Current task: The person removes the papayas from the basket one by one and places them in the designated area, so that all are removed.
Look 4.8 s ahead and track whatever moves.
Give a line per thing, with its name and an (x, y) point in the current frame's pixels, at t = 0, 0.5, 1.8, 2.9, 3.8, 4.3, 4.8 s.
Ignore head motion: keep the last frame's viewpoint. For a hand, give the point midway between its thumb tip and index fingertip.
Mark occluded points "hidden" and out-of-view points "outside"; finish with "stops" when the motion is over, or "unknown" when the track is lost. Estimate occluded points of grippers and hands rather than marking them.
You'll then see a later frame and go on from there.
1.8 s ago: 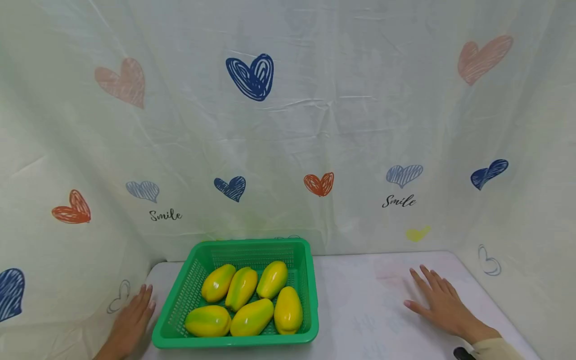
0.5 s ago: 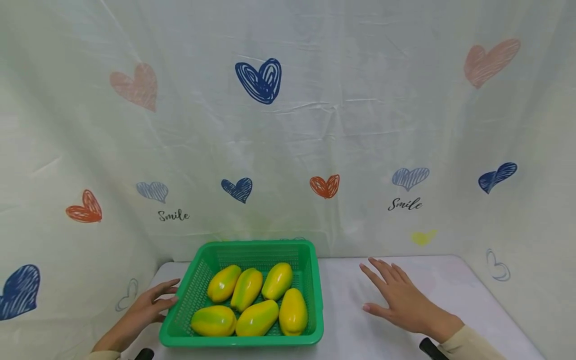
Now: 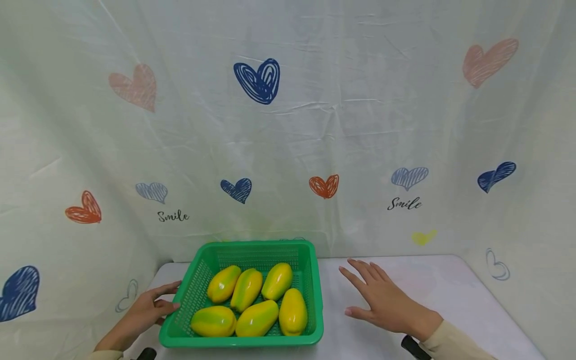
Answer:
yellow-green papaya: (292, 312) (292, 312) (292, 312) (290, 314) (288, 304) (317, 283) (357, 283)
right hand: (341, 294) (313, 296) (287, 313) (286, 320) (281, 310) (314, 289) (354, 288)

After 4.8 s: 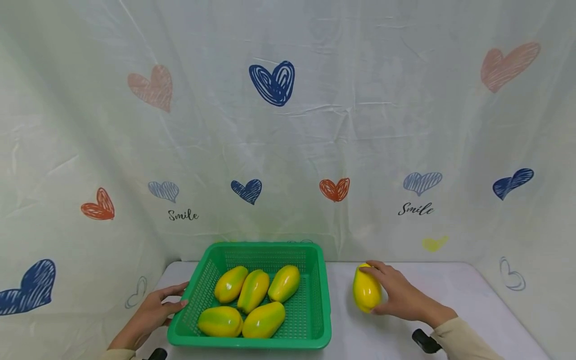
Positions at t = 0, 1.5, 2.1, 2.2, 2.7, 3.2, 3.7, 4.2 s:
right hand: (363, 293) (366, 296) (369, 296) (371, 296) (370, 282) (348, 283) (328, 290) (307, 298)

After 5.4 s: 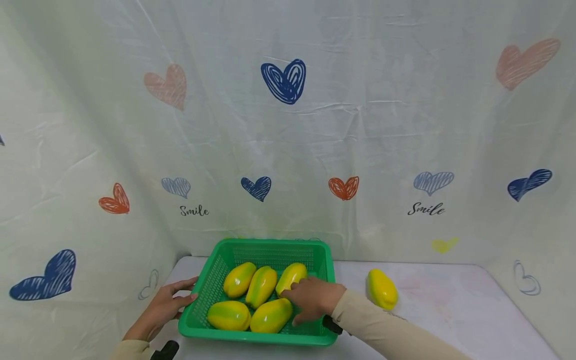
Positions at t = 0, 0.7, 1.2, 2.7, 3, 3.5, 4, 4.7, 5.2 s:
yellow-green papaya: (272, 317) (269, 316) (265, 316) (277, 315) (278, 314) (289, 301) (315, 293) (354, 285) (391, 285)
right hand: (283, 316) (272, 320) (257, 320) (269, 326) (271, 325) (280, 309) (306, 301) (349, 292) (386, 291)

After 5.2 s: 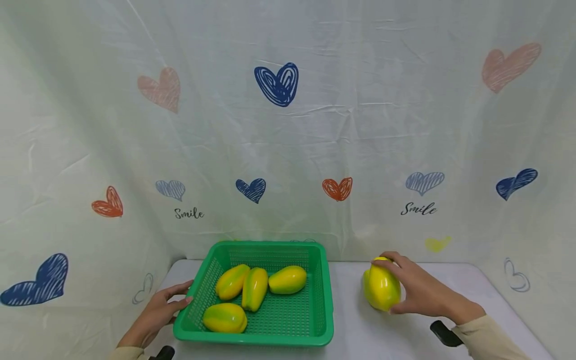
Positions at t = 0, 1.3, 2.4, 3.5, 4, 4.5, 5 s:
yellow-green papaya: (384, 284) (411, 295) (409, 292) (410, 289) stops
right hand: (380, 290) (406, 298) (404, 297) (405, 294) (406, 294) (392, 278) (355, 275)

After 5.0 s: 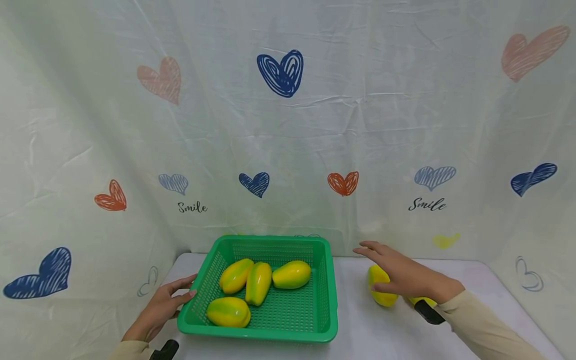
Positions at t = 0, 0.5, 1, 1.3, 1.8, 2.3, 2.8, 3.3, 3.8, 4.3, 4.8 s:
yellow-green papaya: (292, 275) (292, 275) (292, 275) (292, 275) (290, 275) (289, 276) (292, 285) (291, 289) (293, 295) (290, 291) (312, 284)
right hand: (360, 273) (325, 274) (299, 276) (290, 278) (280, 282) (281, 284) (287, 289) (287, 294) (284, 299) (280, 296) (298, 289)

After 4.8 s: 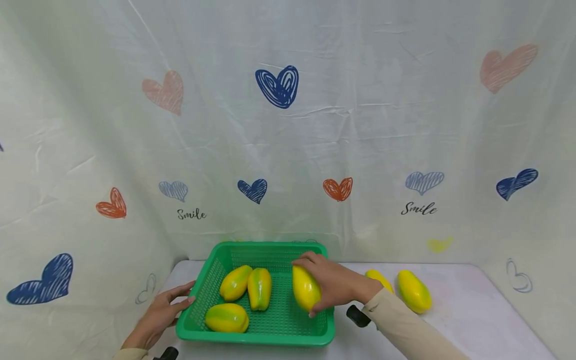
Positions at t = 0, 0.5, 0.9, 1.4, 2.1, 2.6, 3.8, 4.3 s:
yellow-green papaya: (308, 287) (351, 287) (394, 292) (434, 296) (454, 297) (452, 299) (442, 294) (442, 293)
right hand: (295, 292) (340, 293) (383, 297) (425, 299) (447, 297) (445, 298) (434, 297) (435, 297)

